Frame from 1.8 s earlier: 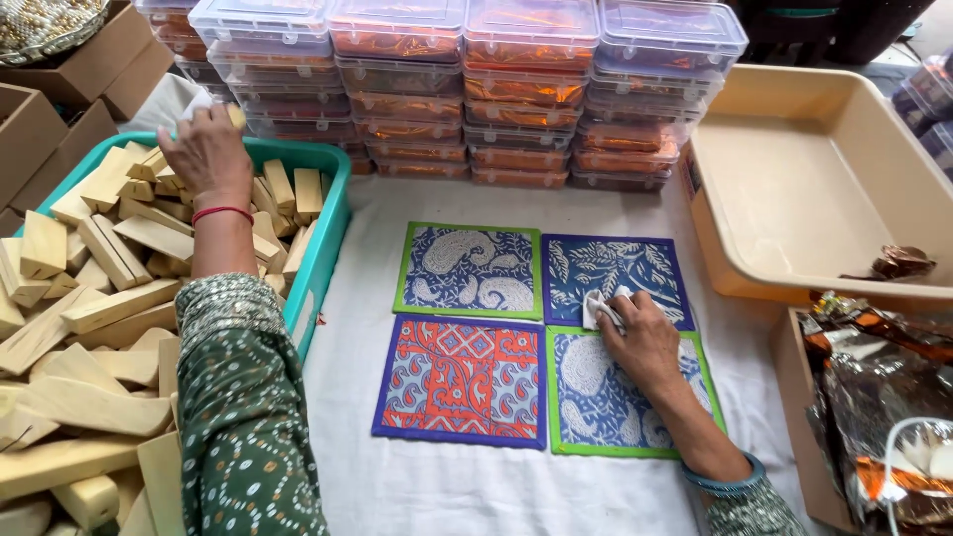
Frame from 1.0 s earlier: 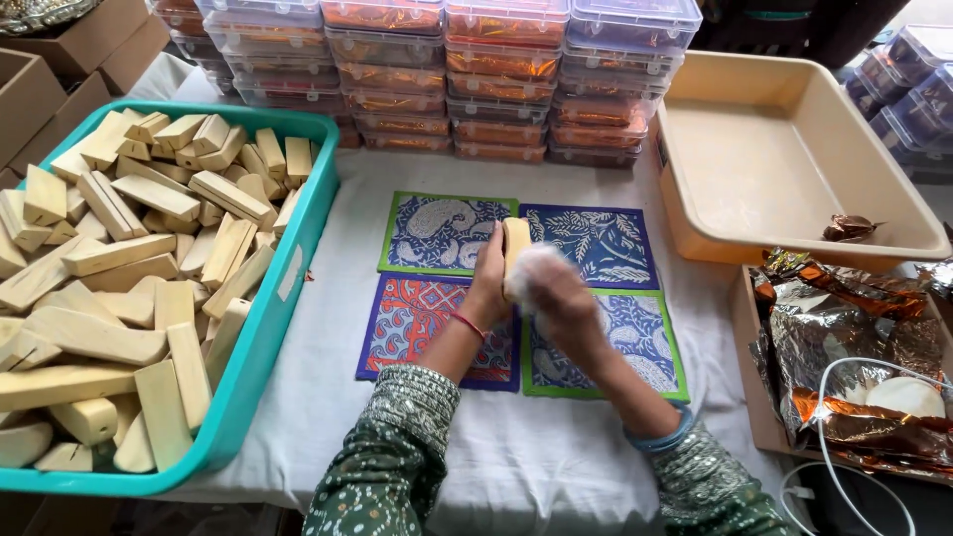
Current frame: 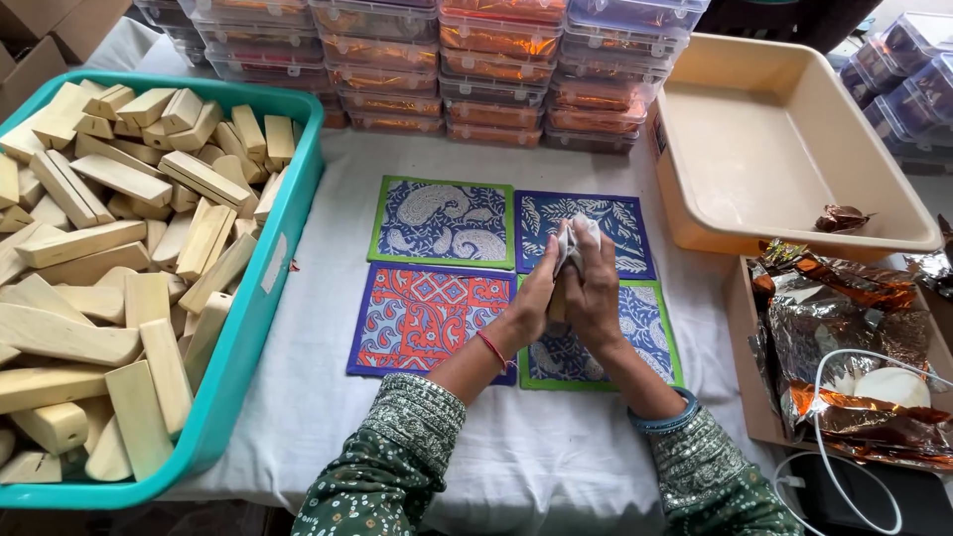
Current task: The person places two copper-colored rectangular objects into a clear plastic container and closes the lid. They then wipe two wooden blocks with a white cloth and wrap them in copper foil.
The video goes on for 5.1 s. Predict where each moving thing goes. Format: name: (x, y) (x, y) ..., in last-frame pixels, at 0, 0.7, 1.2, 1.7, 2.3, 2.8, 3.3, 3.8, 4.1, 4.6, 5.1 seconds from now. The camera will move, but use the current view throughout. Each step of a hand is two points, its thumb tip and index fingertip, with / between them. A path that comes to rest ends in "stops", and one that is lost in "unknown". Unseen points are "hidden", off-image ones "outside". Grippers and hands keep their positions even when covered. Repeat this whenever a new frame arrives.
white cloth: (575, 241) (583, 235) (550, 249) (567, 237) (568, 233) (573, 229) (603, 247) (552, 262) (525, 267) (538, 254) (617, 252)
curved wooden block: (561, 283) (561, 253) (529, 245) (557, 267) (550, 272) (563, 264) (578, 256) (533, 232) (536, 221) (555, 228) (593, 271)
left hand: (549, 239)/(575, 225) (550, 248)/(543, 228) (537, 251)/(523, 220) (532, 230)/(559, 222) (511, 226)/(561, 229) (532, 237)/(517, 208) (588, 263)/(569, 222) (512, 217)/(525, 193) (504, 218)/(529, 202) (517, 231)/(554, 229) (602, 282)/(598, 257)
right hand: (574, 263)/(575, 221) (582, 251)/(581, 232) (558, 272)/(549, 246) (556, 265)/(547, 243) (558, 266)/(549, 241) (540, 276)/(536, 258) (614, 236)/(599, 226) (559, 274)/(549, 243) (536, 286)/(528, 254) (543, 277)/(539, 249) (625, 229)/(612, 225)

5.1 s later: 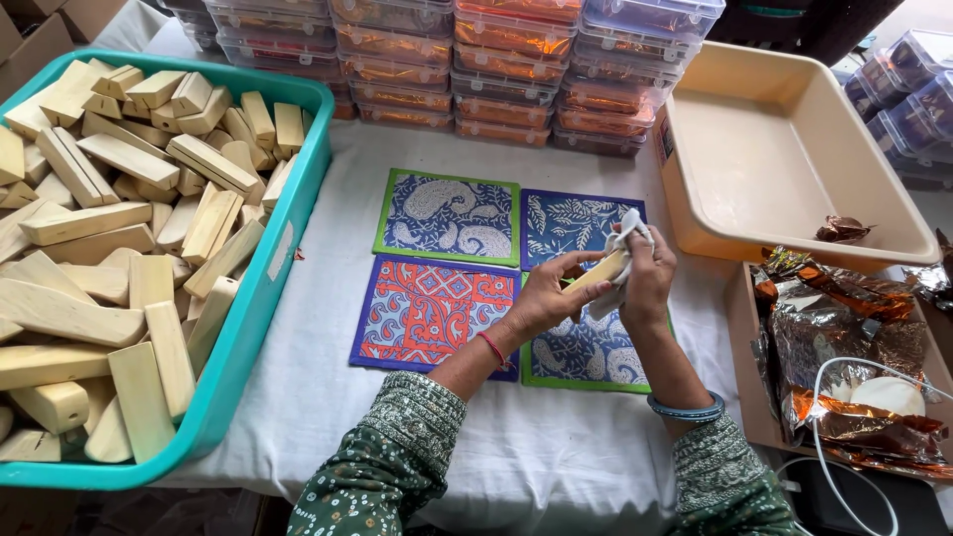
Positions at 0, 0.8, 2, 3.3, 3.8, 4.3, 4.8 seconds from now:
white cloth: (622, 256) (577, 261) (623, 257) (586, 251) (593, 255) (556, 278) (552, 285)
curved wooden block: (599, 274) (556, 232) (584, 263) hidden (562, 263) (538, 230) (569, 239)
left hand: (607, 285)/(603, 261) (561, 233)/(569, 233) (608, 285)/(587, 262) (560, 249)/(587, 271) (557, 236)/(571, 238) (526, 221)/(545, 215) (525, 232)/(574, 244)
right hand: (633, 234)/(619, 229) (569, 262)/(578, 242) (629, 231)/(615, 231) (571, 258)/(597, 217) (592, 255)/(602, 224) (545, 284)/(565, 256) (544, 288)/(542, 256)

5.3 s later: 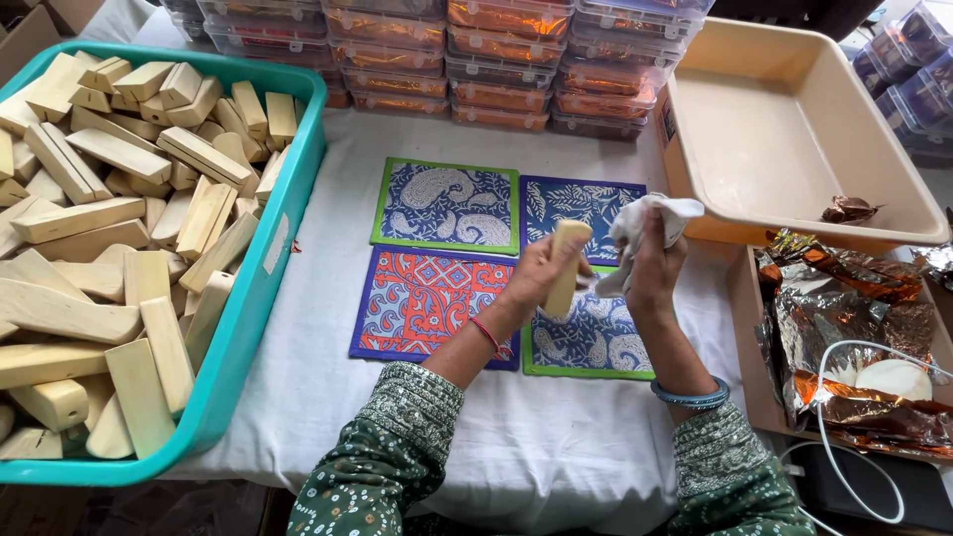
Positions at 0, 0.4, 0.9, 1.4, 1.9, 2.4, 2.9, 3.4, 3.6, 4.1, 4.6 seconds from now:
white cloth: (646, 226) (525, 284) (574, 265) (646, 228) (551, 249) (569, 233) (518, 269) (622, 240) (578, 235) (598, 243) (590, 223)
curved wooden block: (564, 268) (509, 225) (573, 223) (583, 264) (549, 236) (557, 275) (544, 222) (577, 267) (559, 250) (562, 217) (571, 216)
left hand: (587, 255)/(596, 256) (493, 195)/(519, 187) (555, 223)/(580, 225) (602, 264)/(591, 234) (541, 223)/(558, 225) (554, 235)/(570, 236) (491, 206)/(552, 222) (588, 253)/(586, 259) (555, 224)/(570, 235) (525, 213)/(517, 196) (570, 245)/(572, 217)
right hand: (642, 217)/(633, 212) (543, 300)/(528, 242) (571, 254)/(595, 208) (646, 211)/(643, 207) (558, 266)/(562, 223) (579, 246)/(573, 212) (526, 287)/(519, 251) (641, 219)/(626, 231) (595, 237)/(591, 213) (601, 236)/(599, 224) (578, 245)/(583, 230)

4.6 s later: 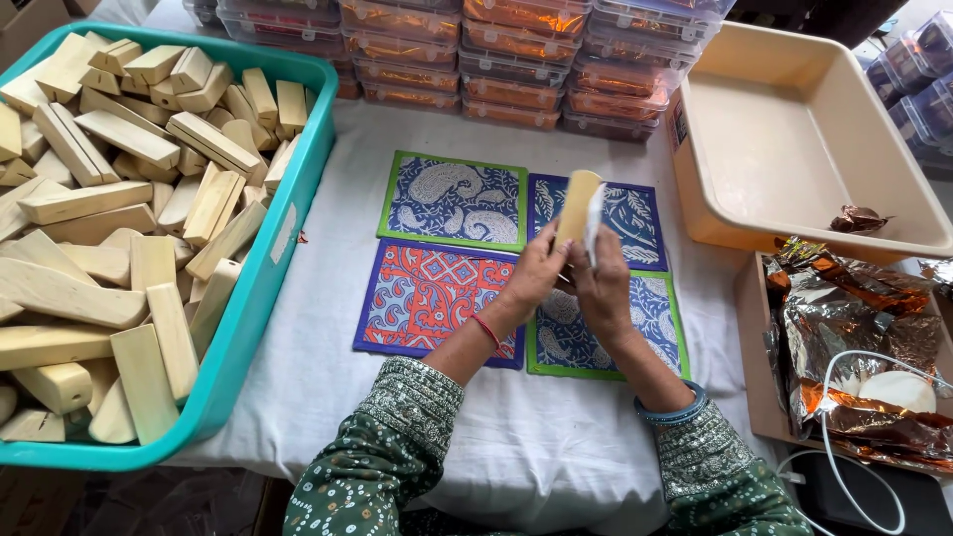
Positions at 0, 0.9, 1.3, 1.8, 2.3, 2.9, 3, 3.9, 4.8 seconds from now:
white cloth: (594, 220) (574, 221) (637, 211) (544, 237) (640, 210) (662, 214) (658, 216) (596, 244) (597, 243)
curved wooden block: (575, 213) (572, 250) (606, 257) (553, 214) (534, 204) (427, 182) (431, 185) (414, 209) (414, 209)
left hand: (573, 241)/(576, 214) (575, 262)/(583, 239) (592, 267)/(597, 249) (537, 225)/(559, 224) (541, 214)/(536, 194) (430, 205)/(416, 167) (430, 210)/(417, 172) (240, 124)/(233, 115) (197, 162)/(169, 146)
right hand: (581, 242)/(586, 227) (592, 245)/(582, 221) (650, 209)/(643, 222) (563, 272)/(555, 228) (645, 220)/(647, 211) (671, 217)/(672, 216) (666, 218)/(668, 216) (602, 252)/(605, 239) (586, 259)/(599, 229)

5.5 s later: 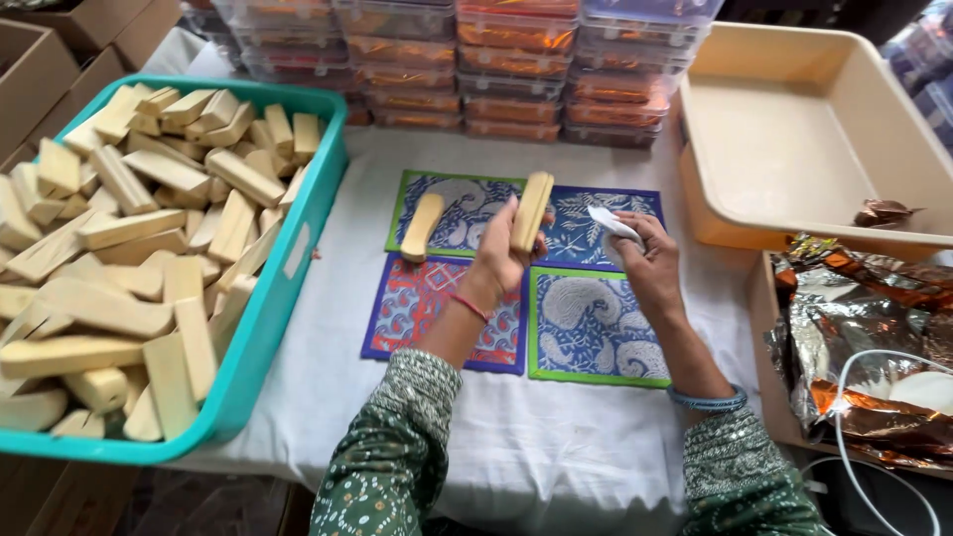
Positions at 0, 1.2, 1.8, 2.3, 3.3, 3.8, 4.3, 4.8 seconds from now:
white cloth: (612, 228) (615, 230) (528, 262) (554, 239) (622, 242) (528, 264) (584, 243) (540, 273)
grooved wooden block: (530, 213) (586, 269) (521, 233) (545, 246) (585, 290) (520, 246) (564, 294) (523, 253)
left hand: (509, 195)/(541, 200) (579, 241)/(592, 278) (504, 214)/(532, 222) (526, 217)/(554, 221) (596, 257)/(601, 282) (500, 216)/(526, 217) (571, 241)/(586, 263) (503, 224)/(519, 225)
right hand: (611, 239)/(605, 221) (616, 227)/(611, 225) (534, 289)/(527, 250) (553, 269)/(551, 234) (615, 228)/(612, 250) (519, 297)/(522, 259) (573, 248)/(580, 236) (526, 288)/(540, 253)

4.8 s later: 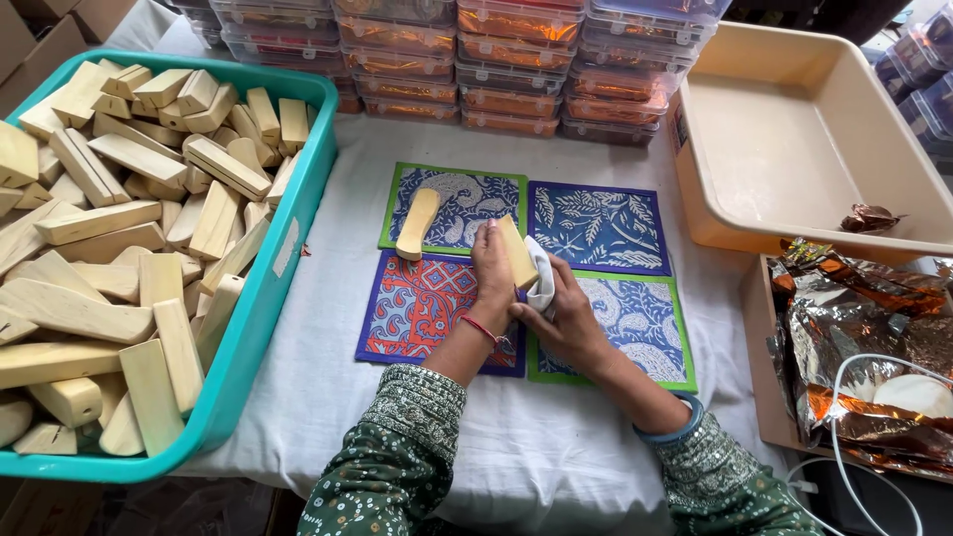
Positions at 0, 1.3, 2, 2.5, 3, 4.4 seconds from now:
white cloth: (539, 275) (579, 253) (578, 216) (557, 237) (583, 252) (618, 236)
grooved wooden block: (515, 252) (527, 232) (555, 273) (548, 279) (564, 245) (588, 274)
left hand: (497, 221)/(512, 223) (521, 212)/(547, 227) (549, 234)/(571, 241) (538, 229)/(562, 242) (564, 234)/(571, 242) (584, 249)/(589, 232)
right hand: (524, 291)/(539, 255) (562, 275)/(564, 257) (571, 257)/(566, 225) (557, 275)/(552, 244) (580, 252)/(575, 258) (615, 234)/(602, 233)

